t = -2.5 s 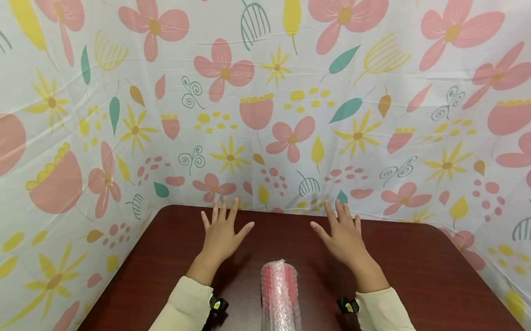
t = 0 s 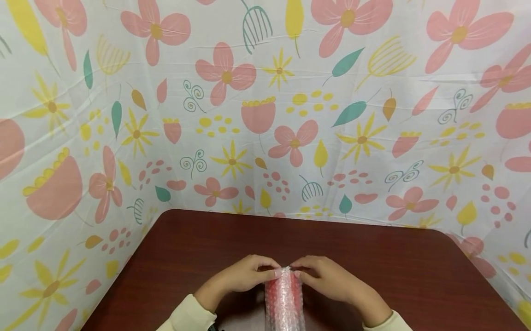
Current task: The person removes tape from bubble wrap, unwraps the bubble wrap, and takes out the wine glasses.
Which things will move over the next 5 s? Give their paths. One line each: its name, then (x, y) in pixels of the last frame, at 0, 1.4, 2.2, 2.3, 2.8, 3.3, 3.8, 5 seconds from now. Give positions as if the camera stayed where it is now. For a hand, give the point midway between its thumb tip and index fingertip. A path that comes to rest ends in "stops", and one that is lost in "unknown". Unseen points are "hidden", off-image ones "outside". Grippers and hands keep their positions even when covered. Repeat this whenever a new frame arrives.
pink bubble-wrapped cylindrical package: (284, 303) (292, 293) (286, 284) (285, 282) (281, 279) (280, 278) stops
left hand: (289, 274) (286, 256) (281, 239) stops
right hand: (299, 270) (296, 258) (301, 246) (302, 246) (311, 238) (313, 242) (316, 243) (317, 247)

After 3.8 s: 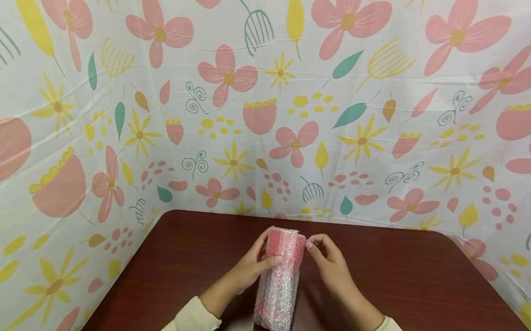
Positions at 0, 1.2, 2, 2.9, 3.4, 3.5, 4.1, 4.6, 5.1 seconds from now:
pink bubble-wrapped cylindrical package: (280, 279) (276, 278) (275, 276) (275, 276) (275, 275) (275, 275) (275, 276) (274, 276) (270, 273)

